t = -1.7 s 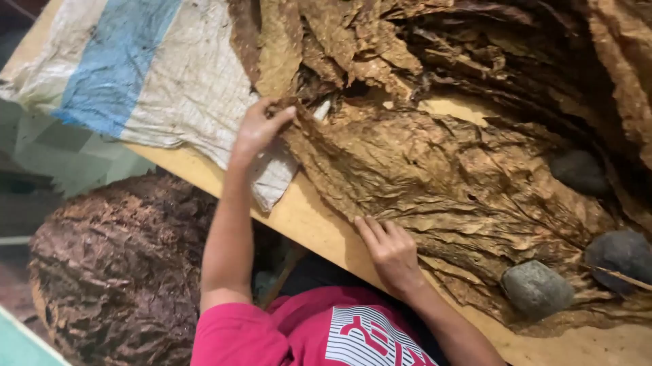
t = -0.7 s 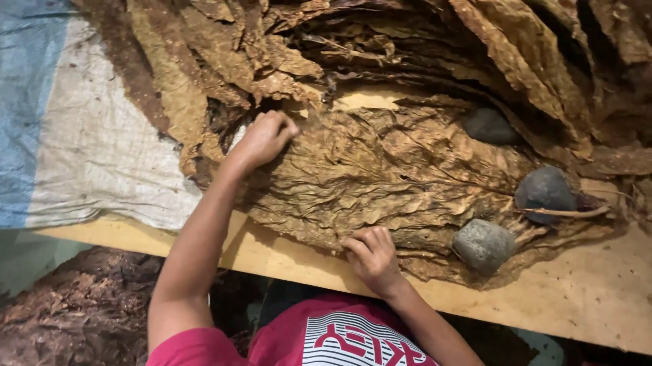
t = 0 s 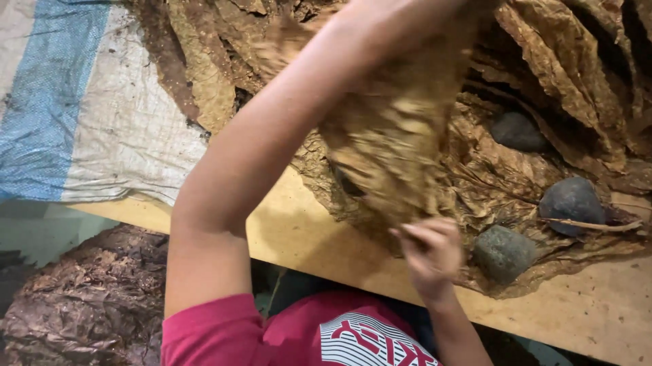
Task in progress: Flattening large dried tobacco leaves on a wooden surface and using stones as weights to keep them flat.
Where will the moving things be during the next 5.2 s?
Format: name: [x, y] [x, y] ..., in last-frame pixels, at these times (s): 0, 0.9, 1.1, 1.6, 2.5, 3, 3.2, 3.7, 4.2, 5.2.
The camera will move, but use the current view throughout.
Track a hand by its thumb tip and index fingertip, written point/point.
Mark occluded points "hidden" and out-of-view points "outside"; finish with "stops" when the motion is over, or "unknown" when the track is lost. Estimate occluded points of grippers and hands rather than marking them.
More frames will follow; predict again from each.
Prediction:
large golden-brown tobacco leaf: [407, 142] [403, 171] [400, 169] [401, 167] [396, 175] [396, 173] [401, 177] [397, 174] [402, 170] [397, 175]
left hand: [409, 17]/[414, 11] [325, 66]/[336, 59] [325, 77]/[341, 56] [360, 228]/[343, 215] [349, 226]/[347, 213] [341, 213]/[339, 203] [316, 196]/[311, 187] [301, 203]/[295, 176] [271, 185]/[271, 168] [271, 176]/[261, 134]
right hand: [396, 229]/[410, 225] [359, 258]/[360, 256] [360, 252]/[359, 247] [360, 249]/[356, 248] [414, 267]/[415, 267] [359, 243]/[377, 198] [357, 246]/[377, 198] [350, 243]/[355, 207] [363, 236]/[340, 211] [329, 211]/[331, 168]

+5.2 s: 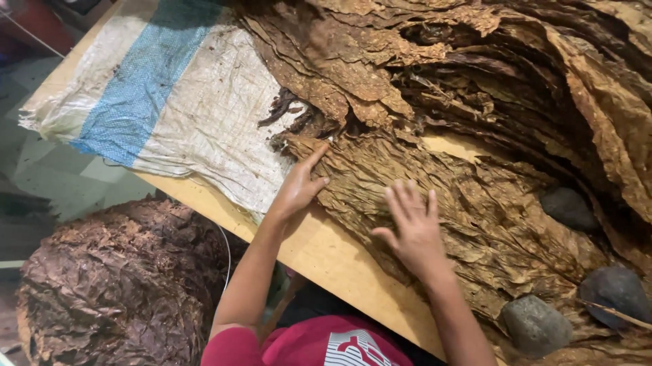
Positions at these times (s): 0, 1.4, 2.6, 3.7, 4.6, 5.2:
large golden-brown tobacco leaf: [448, 213] [474, 209] [442, 207] [446, 210] [451, 218] [458, 220]
glossy dark cube-shaped stone: hidden [402, 174] [295, 202] [294, 207] [362, 167] [368, 163]
left hand: [327, 185]/[327, 145] [398, 192]/[413, 176] [316, 229]/[276, 181] [315, 233]/[276, 185] [376, 199]/[357, 152] [380, 193]/[373, 154]
right hand: [370, 232]/[383, 192] [381, 212]/[391, 198] [355, 207]/[358, 184] [365, 194]/[364, 175] [398, 151]/[413, 137] [414, 130]/[421, 130]

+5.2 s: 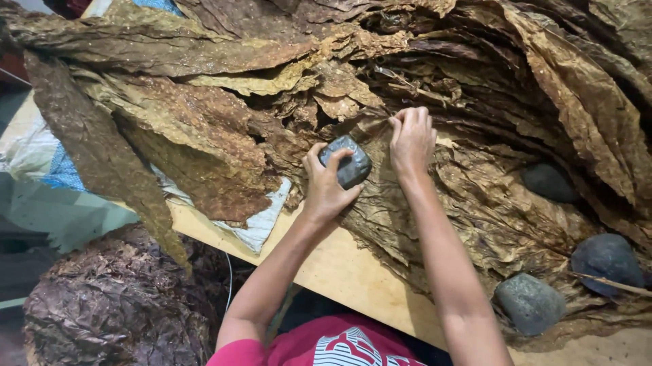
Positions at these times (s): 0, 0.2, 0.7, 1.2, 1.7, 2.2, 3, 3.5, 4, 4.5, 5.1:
left hand: [362, 191]/[348, 154] [364, 190]/[348, 150] [408, 268]/[407, 243] [384, 264]/[387, 262] [372, 279]/[378, 275] [396, 284]/[385, 267] [425, 246]/[418, 193] [422, 242]/[427, 206] stops
right hand: [389, 124]/[396, 123] [384, 185]/[393, 162] [433, 284]/[431, 275] [440, 311]/[429, 299] [430, 317]/[422, 303] [432, 318]/[422, 305] [399, 264]/[430, 230] [394, 265]/[422, 233] stops

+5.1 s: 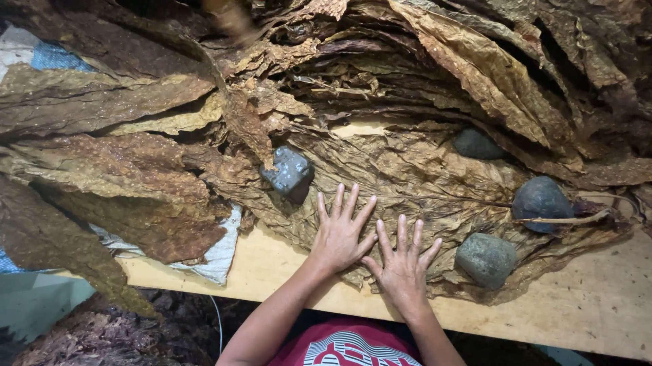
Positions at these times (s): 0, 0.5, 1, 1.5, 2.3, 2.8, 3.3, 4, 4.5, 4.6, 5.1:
left hand: [378, 233]/[376, 198] [363, 208]/[368, 186] [373, 142]/[351, 136] [384, 153]/[352, 151] [399, 142]/[394, 130] [383, 177]/[362, 145] [393, 178]/[366, 148] [397, 177]/[370, 149] [421, 174]/[413, 144] [446, 178]/[438, 146] [445, 163]/[437, 144]
right hand: [362, 260]/[379, 223] [364, 260]/[380, 222] [364, 259]/[381, 222] [366, 260]/[377, 226] [356, 268]/[364, 231] [358, 265]/[366, 230] [390, 256]/[387, 229] [447, 140]/[448, 134] [456, 123]/[454, 122] [454, 124]/[453, 118] [474, 163]/[486, 130]

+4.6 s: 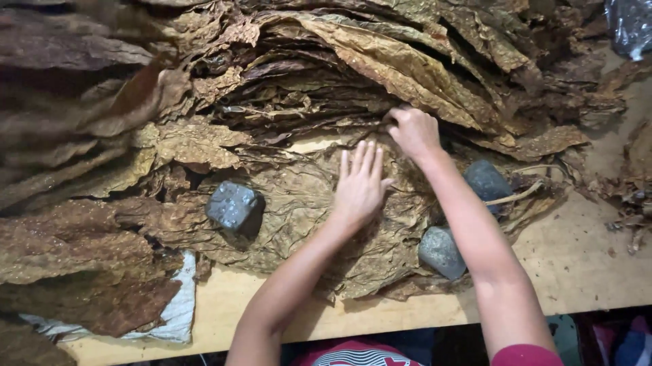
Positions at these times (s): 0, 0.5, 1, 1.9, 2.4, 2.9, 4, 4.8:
small dark oval stone: [416, 143] [416, 143] [414, 137] [402, 170] [389, 145] stops
left hand: [391, 179]/[377, 150] [389, 165]/[377, 147] [384, 138]/[381, 125] [387, 123]/[386, 124] [404, 116]/[403, 116] [375, 114]/[378, 109] [368, 123]/[368, 122] [391, 203]/[376, 170]
right hand: [390, 125]/[388, 119] [416, 158]/[420, 126] [417, 156]/[427, 127] [405, 182]/[409, 157] [391, 156]/[396, 139] [414, 170]/[413, 147] [358, 293]/[360, 256] [374, 279]/[368, 264]

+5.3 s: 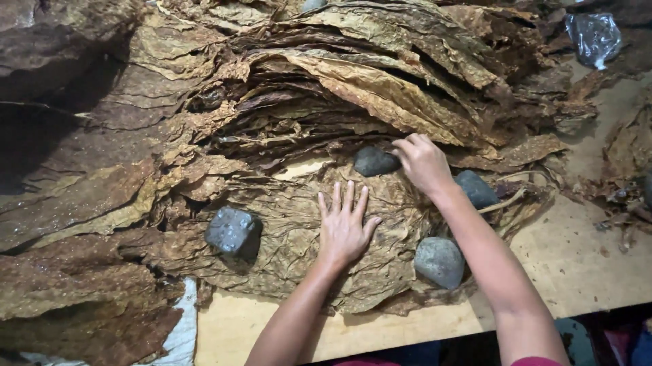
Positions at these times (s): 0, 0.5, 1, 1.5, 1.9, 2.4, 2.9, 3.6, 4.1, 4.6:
small dark oval stone: [376, 161] [369, 162] [370, 161] [371, 153] [371, 144] [375, 149] stops
left hand: [381, 218]/[366, 191] [382, 218]/[367, 190] [383, 222]/[366, 191] [383, 221]/[367, 191] [383, 222]/[366, 192] [382, 221]/[367, 192] [387, 214]/[373, 183] [360, 266]/[358, 232] [373, 300]/[368, 261] [371, 298]/[368, 258]
right hand: [394, 152]/[394, 146] [378, 169]/[381, 152] [377, 172]/[378, 146] [376, 164]/[380, 141] [376, 156]/[382, 135] [389, 213]/[389, 185] [353, 306]/[354, 266] [474, 293]/[474, 288] [424, 293]/[457, 265] [448, 291]/[470, 277]

